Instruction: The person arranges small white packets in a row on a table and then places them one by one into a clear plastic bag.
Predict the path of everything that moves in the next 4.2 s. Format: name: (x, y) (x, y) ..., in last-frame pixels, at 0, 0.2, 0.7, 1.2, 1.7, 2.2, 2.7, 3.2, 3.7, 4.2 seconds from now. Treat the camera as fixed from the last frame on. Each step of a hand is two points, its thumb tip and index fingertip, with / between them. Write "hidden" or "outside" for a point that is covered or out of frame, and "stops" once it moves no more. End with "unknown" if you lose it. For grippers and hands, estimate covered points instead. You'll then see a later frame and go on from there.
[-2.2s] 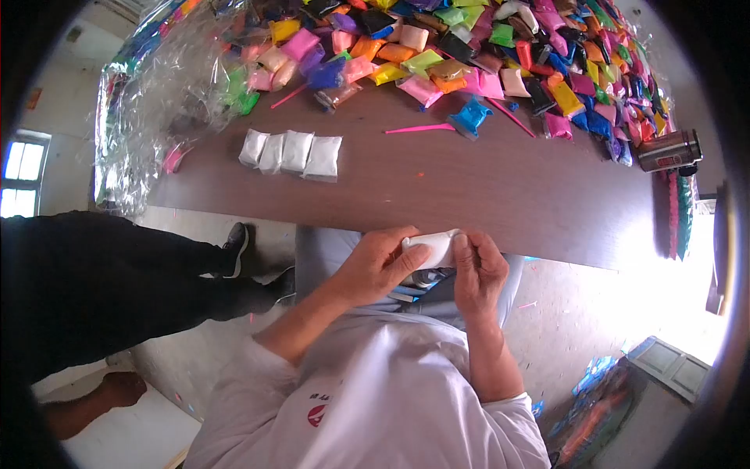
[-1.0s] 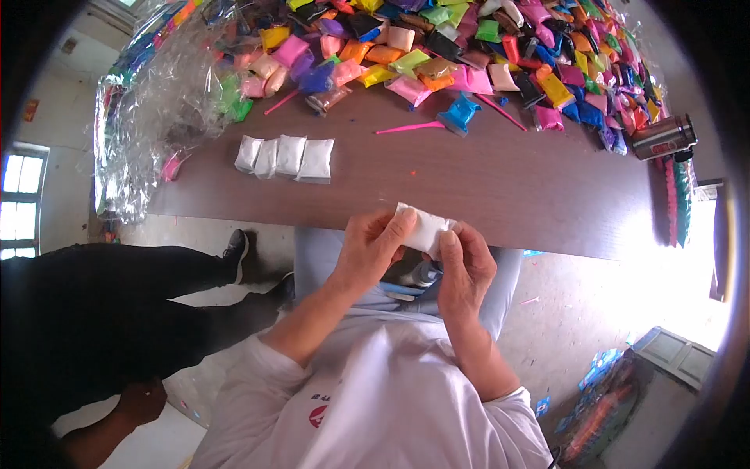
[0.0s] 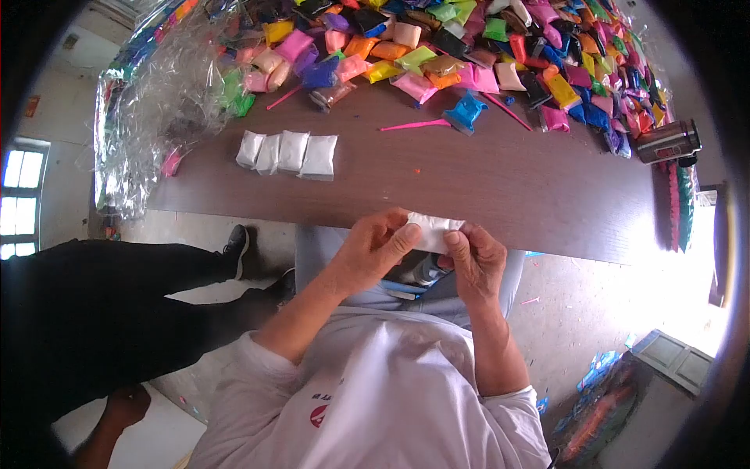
small white packet: (434, 232) (430, 235) (420, 234) (412, 235) (406, 230) (409, 233) (410, 242) (380, 157) (351, 154) (330, 156)
left hand: (415, 223)/(420, 237) (418, 220)/(422, 232) (410, 222)/(414, 238) (395, 209)/(400, 234) (383, 202)/(388, 232) (392, 213)/(395, 232) (395, 217)/(391, 237) (274, 162)/(295, 194) (269, 164)/(285, 189) (288, 173)/(284, 197)
right hand: (448, 232)/(443, 234) (453, 228)/(441, 239) (439, 227)/(433, 227) (437, 229)/(422, 230) (418, 234)/(410, 239) (410, 236)/(407, 244) (410, 241)/(417, 216) (383, 160)/(386, 154) (356, 170)/(367, 147) (327, 177)/(329, 148)

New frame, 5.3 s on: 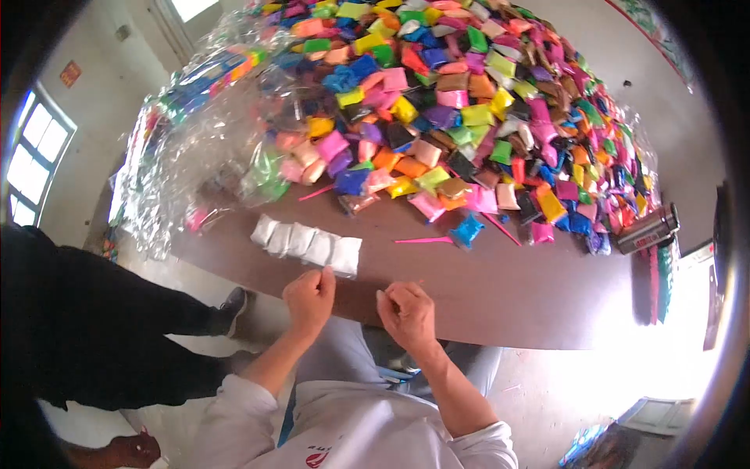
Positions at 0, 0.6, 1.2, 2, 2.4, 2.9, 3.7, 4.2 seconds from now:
small white packet: (466, 152) (466, 152) (466, 151) (429, 300) (427, 312) (427, 322) (428, 320) (434, 316)
left hand: (329, 270)/(318, 290) (326, 270)/(317, 289) (323, 271)/(316, 291) (417, 305)/(422, 304) (422, 311)/(423, 310) (421, 312)/(421, 328) (416, 298)/(423, 331) (421, 303)/(427, 326)
right hand: (384, 293)/(394, 301) (486, 181)/(484, 177) (465, 152)/(478, 155) (443, 306)/(438, 297) (445, 314)/(441, 305) (446, 317)/(441, 317) (438, 329)/(444, 314) (445, 315)/(438, 322)

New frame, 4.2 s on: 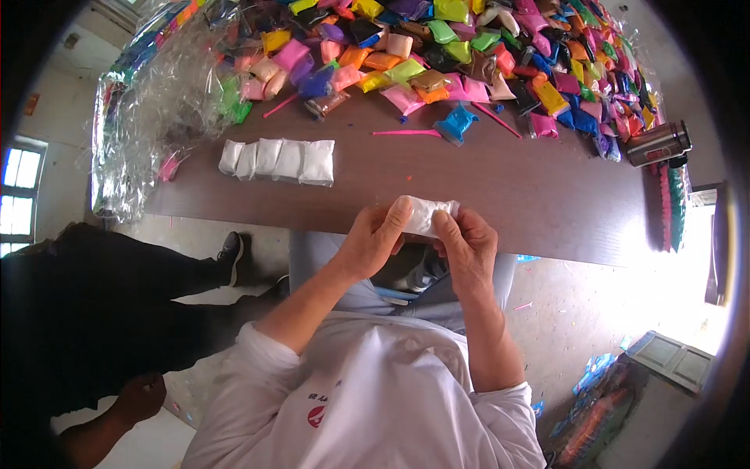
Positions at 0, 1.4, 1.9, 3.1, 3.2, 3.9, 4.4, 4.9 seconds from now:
small white packet: (427, 216) (429, 228) (419, 216) (421, 219) (422, 219) (406, 234) (400, 225) (401, 223)
left hand: (405, 197)/(419, 229) (415, 201)/(414, 235) (411, 216)/(410, 242) (412, 215)/(415, 229) (416, 217)/(412, 228) (414, 225)/(423, 242) (401, 214)/(415, 235) (404, 217)/(418, 234)
right hand: (440, 213)/(434, 223) (457, 213)/(439, 226) (440, 219)/(432, 231) (432, 225)/(426, 223) (432, 223)/(427, 226) (433, 208)/(425, 230) (435, 208)/(425, 222) (438, 200)/(428, 216)

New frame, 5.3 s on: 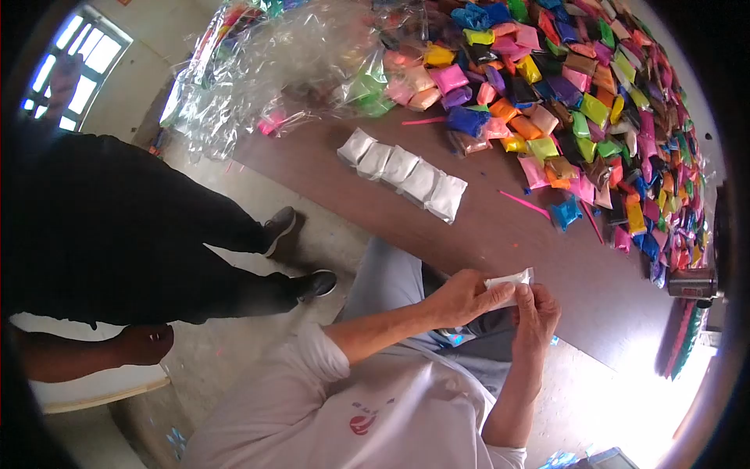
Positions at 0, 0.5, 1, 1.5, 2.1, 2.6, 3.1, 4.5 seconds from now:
small white packet: (509, 287) (514, 295) (508, 301) (510, 288) (503, 272) (482, 214) (474, 208) (466, 204)
small white packet: (614, 127) (614, 127) (614, 127) (614, 127) (614, 127) (614, 127) (614, 127) (630, 132)
left hand: (513, 289)/(509, 298) (516, 299)/(505, 308) (509, 296)/(493, 315) (510, 285)/(501, 305) (503, 275)/(499, 292) (458, 230)/(446, 256) (463, 236)/(448, 255) (465, 235)/(448, 254)
right hand: (526, 281)/(516, 295) (537, 277)/(520, 288) (526, 285)/(519, 293) (525, 280)/(513, 289) (521, 261)/(520, 249) (486, 200)/(490, 188) (479, 232)/(491, 218) (621, 128)/(624, 136)

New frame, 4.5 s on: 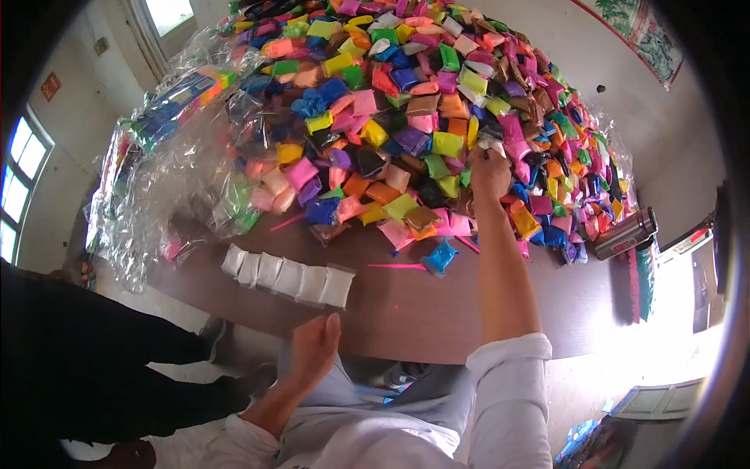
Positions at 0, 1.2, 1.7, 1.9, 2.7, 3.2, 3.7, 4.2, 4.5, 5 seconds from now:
small white packet: (491, 147) (402, 341) (405, 345) (405, 345) (400, 344) (408, 348) (404, 341) (402, 340) (402, 339) (394, 348)
left hand: (338, 317)/(333, 336) (399, 342)/(390, 346) (398, 338)/(403, 345) (407, 338)/(412, 331) (396, 328)/(402, 347) (396, 332)/(399, 351) (401, 324)/(401, 335) (401, 328)/(399, 337) (395, 324)/(397, 337) (377, 324)/(377, 347)
right hand: (479, 148)/(487, 153) (419, 330)/(411, 328) (422, 336)/(415, 335) (423, 333)/(417, 333) (420, 348)/(422, 332) (425, 341)/(427, 337) (431, 328)/(416, 336) (430, 328)/(418, 334) (423, 330)/(411, 340) (410, 341)/(409, 328)

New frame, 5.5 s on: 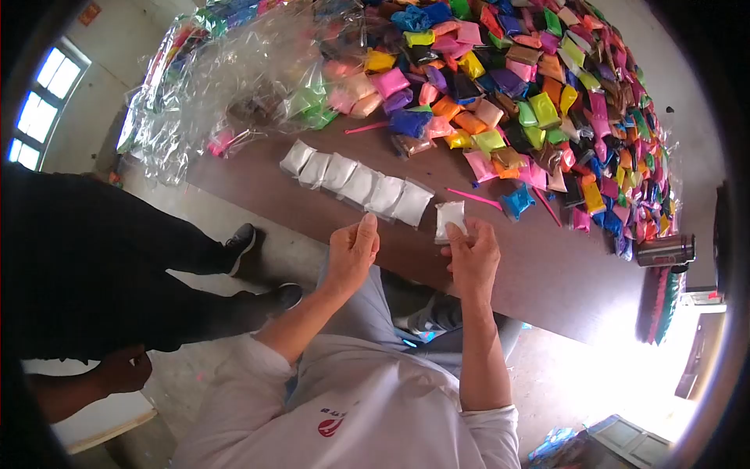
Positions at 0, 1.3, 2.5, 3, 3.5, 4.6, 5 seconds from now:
small white packet: (450, 220) (435, 244) (463, 267) (462, 265) (460, 272) (454, 210) (457, 210)
left hand: (370, 215)/(370, 253) (414, 238)/(412, 256) (454, 253)/(444, 269) (457, 255)/(446, 269) (452, 264)/(442, 273) (432, 242)/(422, 265) (429, 241)/(422, 265)
right hand: (451, 227)/(465, 224) (435, 246)/(444, 239) (489, 248)/(472, 251) (478, 258)/(468, 260) (467, 261)/(457, 269) (453, 207)/(462, 190) (471, 210)/(480, 191)

